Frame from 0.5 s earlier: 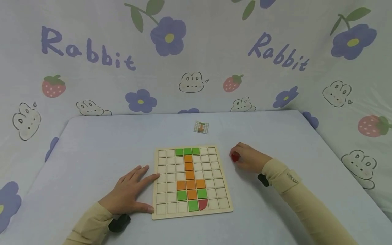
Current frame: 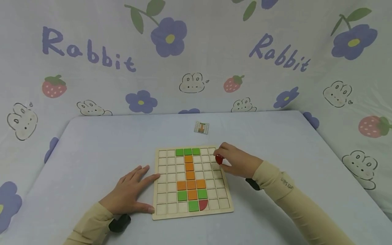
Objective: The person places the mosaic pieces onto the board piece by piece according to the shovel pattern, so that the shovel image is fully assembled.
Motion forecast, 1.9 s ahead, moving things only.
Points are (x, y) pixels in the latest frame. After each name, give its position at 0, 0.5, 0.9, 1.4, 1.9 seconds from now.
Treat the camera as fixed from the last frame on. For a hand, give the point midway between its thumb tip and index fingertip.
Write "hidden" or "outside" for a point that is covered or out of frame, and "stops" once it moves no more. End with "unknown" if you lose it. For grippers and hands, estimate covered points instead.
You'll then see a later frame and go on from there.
red quarter-circle tile: (219, 159) (196, 178) (188, 193) (183, 204) (183, 205)
right hand: (219, 158) (198, 176) (191, 189) (186, 199) (187, 201)

